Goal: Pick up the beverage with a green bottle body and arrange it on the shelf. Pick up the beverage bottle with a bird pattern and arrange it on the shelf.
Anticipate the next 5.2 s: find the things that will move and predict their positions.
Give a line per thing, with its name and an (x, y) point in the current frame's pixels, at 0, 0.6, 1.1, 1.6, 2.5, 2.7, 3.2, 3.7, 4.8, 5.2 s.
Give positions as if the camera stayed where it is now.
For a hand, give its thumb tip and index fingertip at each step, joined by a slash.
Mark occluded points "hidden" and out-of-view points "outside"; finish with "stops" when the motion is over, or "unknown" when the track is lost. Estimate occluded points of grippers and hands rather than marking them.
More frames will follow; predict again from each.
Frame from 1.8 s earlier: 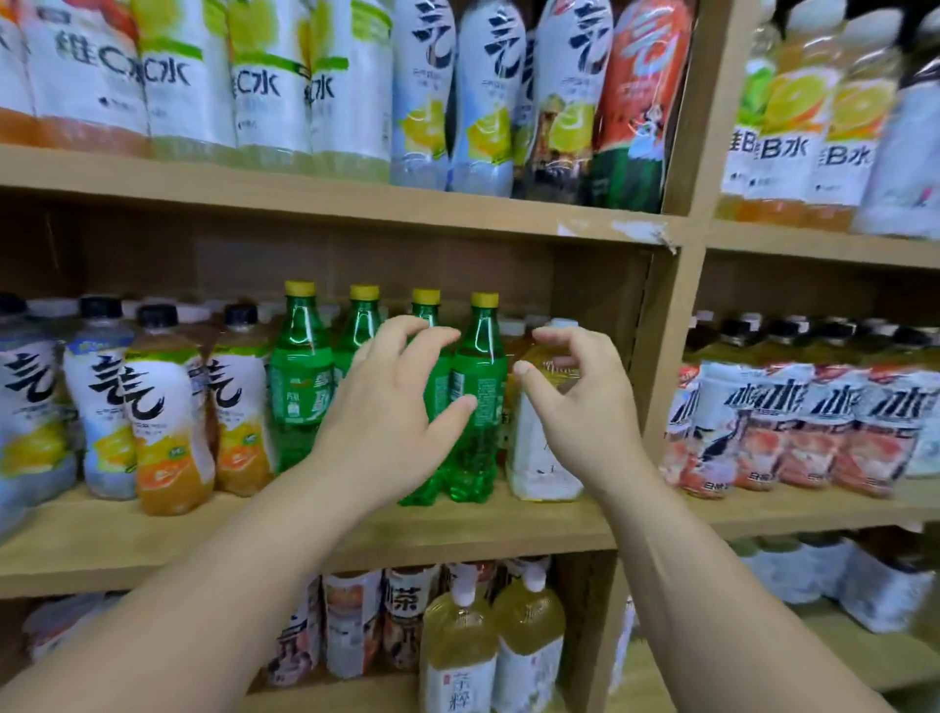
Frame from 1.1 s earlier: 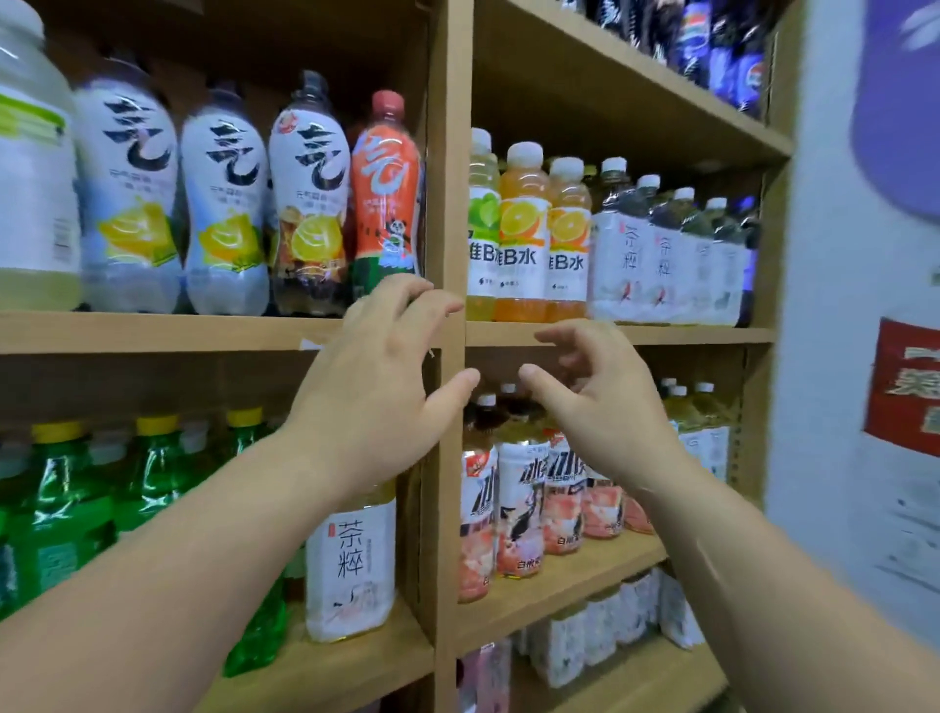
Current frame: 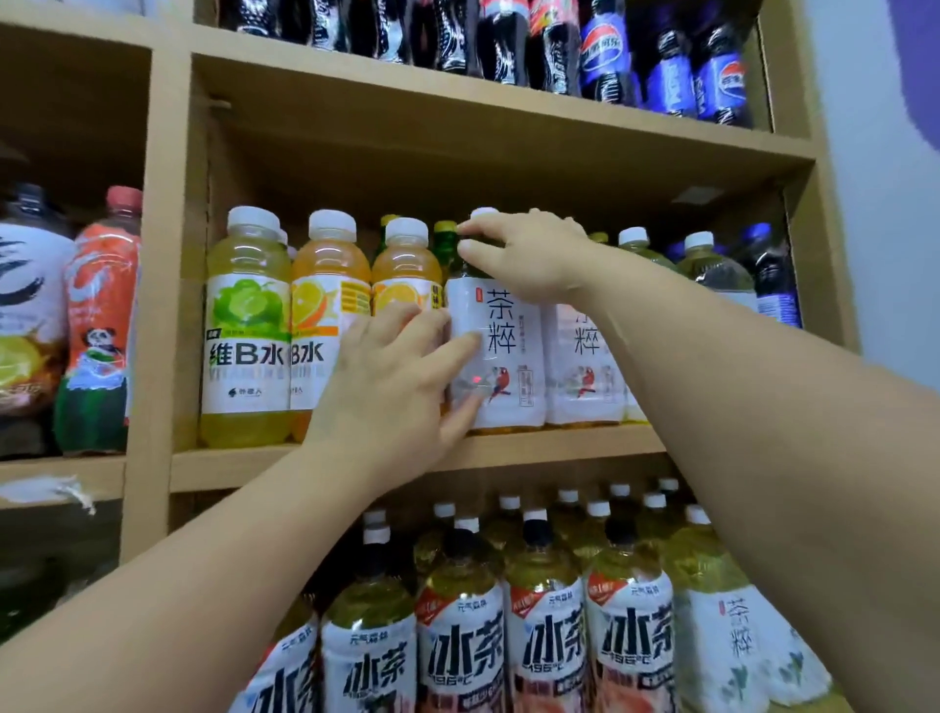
amber tea bottle with red bird label: (493, 331) (518, 296) (742, 584) outside outside outside outside outside stops
left hand: (476, 394)/(462, 343) (499, 392)/(464, 270) outside/(650, 475) outside outside outside outside outside outside outside
right hand: (460, 237)/(453, 223) (503, 279)/(498, 192) (741, 567)/(711, 446) outside outside outside outside outside outside outside

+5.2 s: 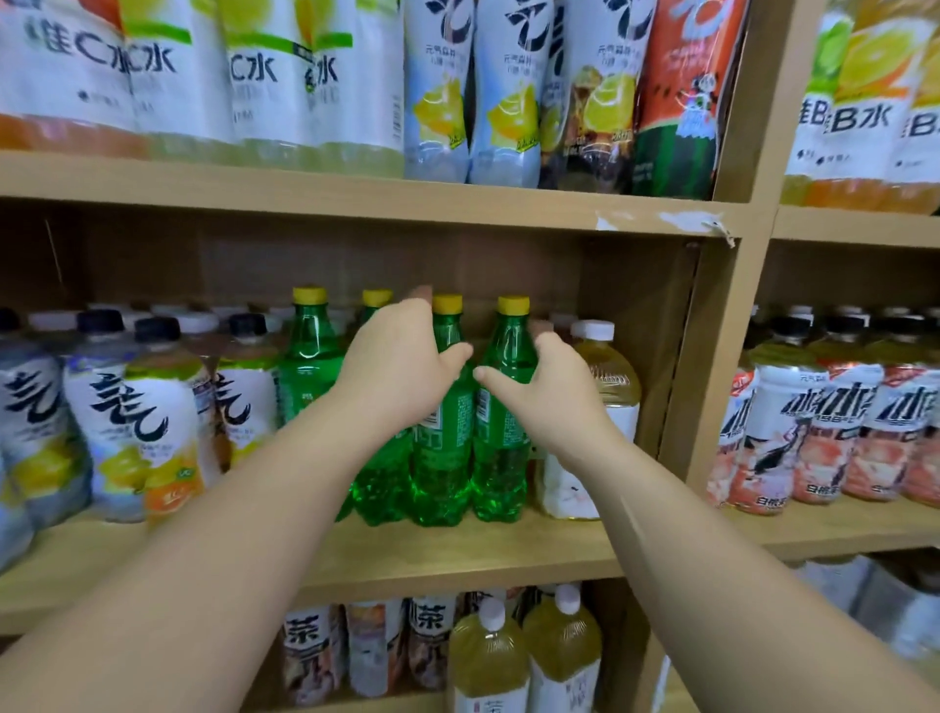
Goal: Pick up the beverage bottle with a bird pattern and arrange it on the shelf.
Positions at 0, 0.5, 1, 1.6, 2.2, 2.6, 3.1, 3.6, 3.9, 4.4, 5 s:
green Sprite bottle with yellow cap: (502, 412) (510, 417) (581, 391) outside outside outside outside outside outside stops
green Sprite bottle with yellow cap: (442, 415) (442, 417) (494, 391) outside outside outside outside outside outside outside outside
left hand: (468, 338)/(421, 289) (481, 427)/(423, 337) (543, 416)/(472, 344) outside outside outside outside outside outside outside outside
right hand: (479, 364)/(513, 365) (483, 463)/(507, 386) (539, 450)/(567, 366) outside outside outside outside outside outside outside outside

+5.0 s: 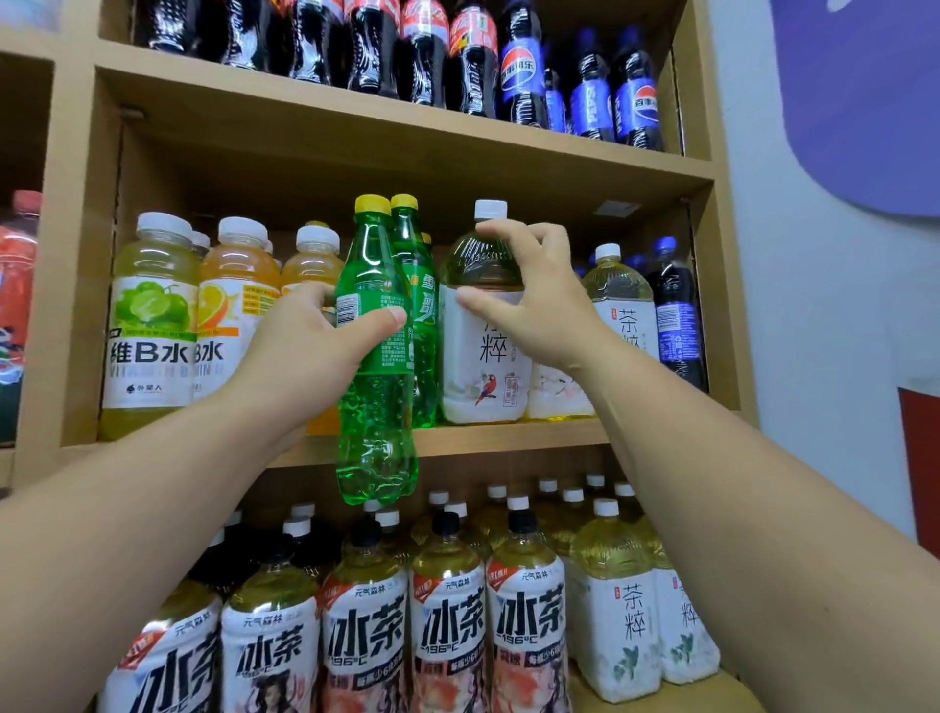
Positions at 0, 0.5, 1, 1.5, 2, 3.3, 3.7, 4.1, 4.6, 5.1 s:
green Sprite bottle with yellow cap: (374, 350) (374, 318) (483, 297) (483, 311) (491, 312) (509, 345) (509, 345) hidden hidden hidden
amber tea bottle with red bird label: (486, 316) (501, 310) (609, 377) (643, 427) (598, 436) outside outside outside outside outside
left hand: (401, 306)/(381, 301) (397, 282)/(377, 265) (514, 260)/(471, 254) (506, 275)/(449, 275) (512, 290)/(464, 270) outside/(554, 647) outside outside outside outside
right hand: (462, 289)/(478, 229) (467, 301)/(508, 215) (567, 354)/(608, 248) (602, 402)/(642, 304) (556, 402)/(592, 319) (534, 696)/(555, 565) outside outside outside outside

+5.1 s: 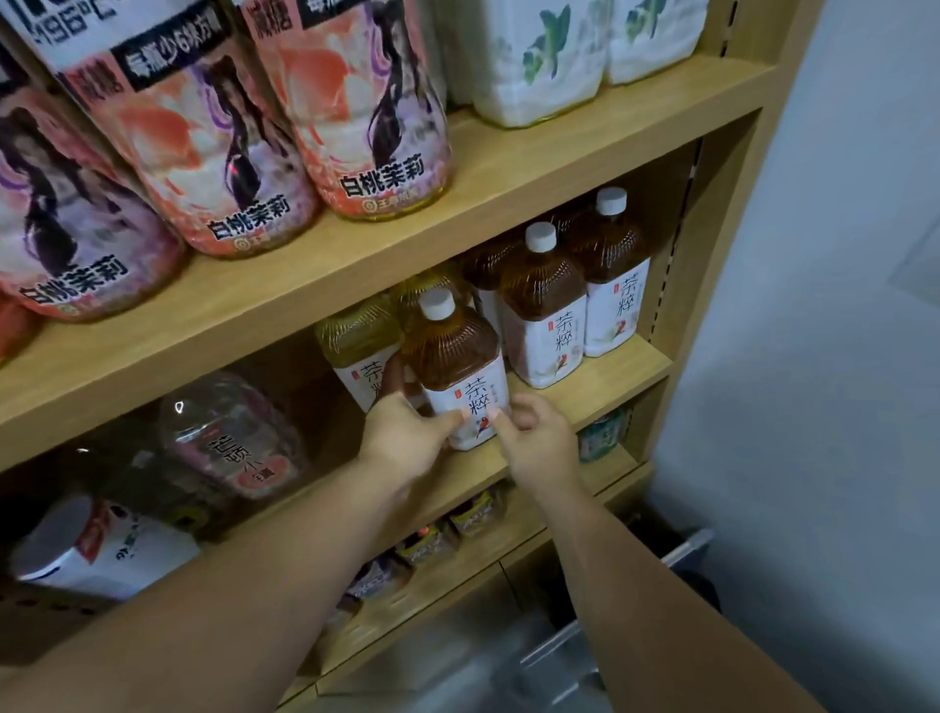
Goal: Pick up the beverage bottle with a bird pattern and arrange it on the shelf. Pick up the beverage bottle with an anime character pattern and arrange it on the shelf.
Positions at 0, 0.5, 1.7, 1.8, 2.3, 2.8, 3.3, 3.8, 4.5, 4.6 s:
amber tea bottle with red bird label: (458, 370) (480, 345) stops
black-capped iced tea bottle with anime character: (350, 81) (350, 81) (350, 81) outside outside (5, 305) outside outside outside outside
left hand: (469, 414)/(425, 354) (483, 380)/(455, 367) (257, 194)/(199, 113) (267, 187)/(191, 67) (243, 183)/(189, 76) outside outside outside outside outside
right hand: (495, 411)/(504, 404) (503, 386)/(519, 390) (316, 85)/outside (288, 120)/outside (317, 183)/(364, 19) outside outside outside outside outside

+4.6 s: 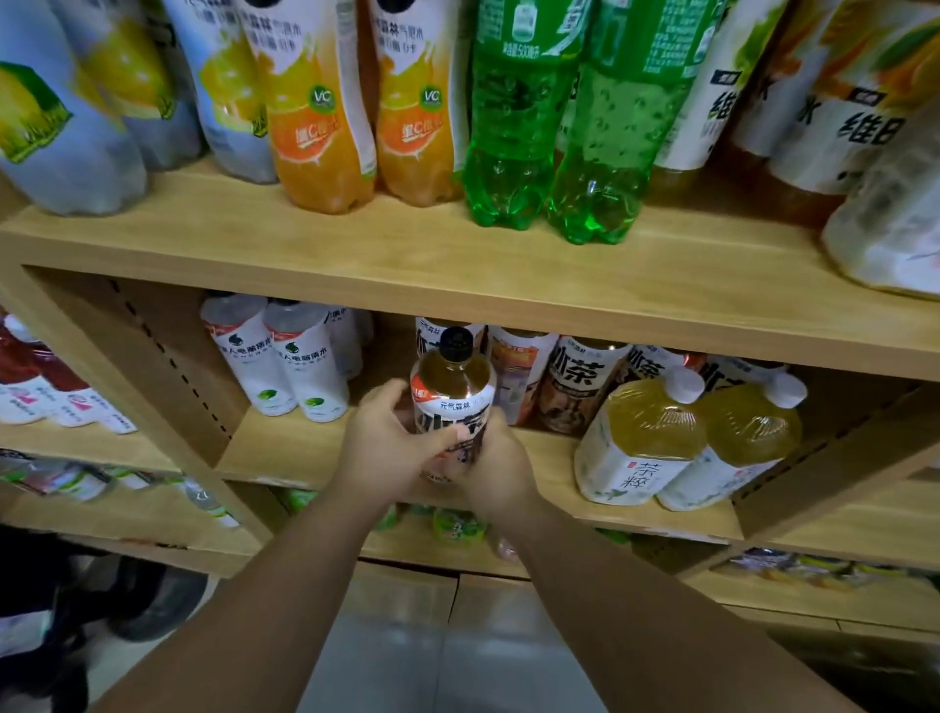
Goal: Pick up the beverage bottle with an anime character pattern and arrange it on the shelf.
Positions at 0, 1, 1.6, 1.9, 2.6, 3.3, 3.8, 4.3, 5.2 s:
yellow-green tea bottle with leaf label: (640, 438) (640, 438) (648, 455) (623, 489) (755, 588) outside outside outside outside
yellow-green tea bottle with leaf label: (731, 442) (731, 442) (743, 463) (734, 466) (869, 589) outside outside outside outside
left hand: (468, 436)/(436, 401) (660, 465)/(611, 389) (680, 479)/(646, 395) (654, 508)/(618, 413) (783, 621)/(762, 483) outside outside outside outside
right hand: (441, 460)/(467, 419) (709, 463)/(713, 446) (738, 487)/(745, 407) (727, 483)/(733, 405) (846, 613)/(855, 516) outside outside outside outside

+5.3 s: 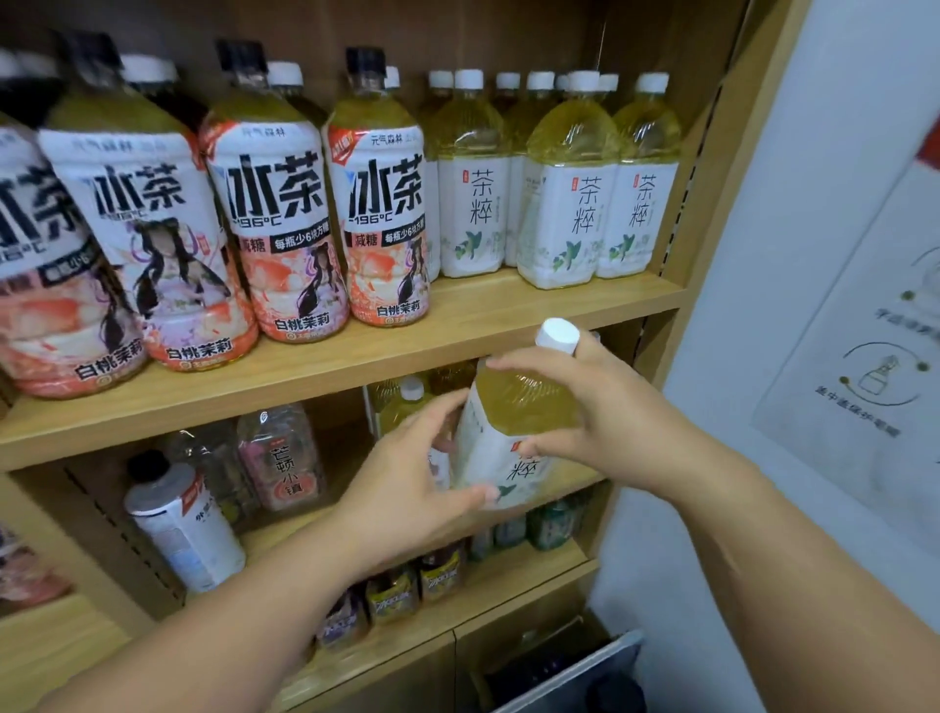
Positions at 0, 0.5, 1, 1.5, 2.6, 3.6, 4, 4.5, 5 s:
yellow-green tea bottle with leaf label: (517, 420) (537, 250) (502, 224) (491, 207) (510, 192) stops
black-capped iced tea bottle with anime character: (378, 191) (378, 191) (378, 191) (378, 191) (380, 204) (473, 218) (479, 219) (363, 262) outside
black-capped iced tea bottle with anime character: (273, 198) (273, 198) (273, 198) (273, 198) (292, 211) (334, 210) (290, 227) (93, 315) outside
left hand: (497, 498)/(478, 392) (534, 300)/(485, 168) (503, 267)/(449, 169) (501, 286)/(471, 188) (314, 194)/(286, 104) (366, 239)/(359, 116) (337, 251)/(293, 120) (161, 355)/outside outside
right hand: (516, 451)/(489, 361) (538, 238)/(502, 132) (504, 202)/(483, 110) (507, 217)/(492, 119) (348, 220)/(389, 96) (440, 250)/(503, 111) (431, 239)/(505, 107) (297, 300)/(368, 127) outside

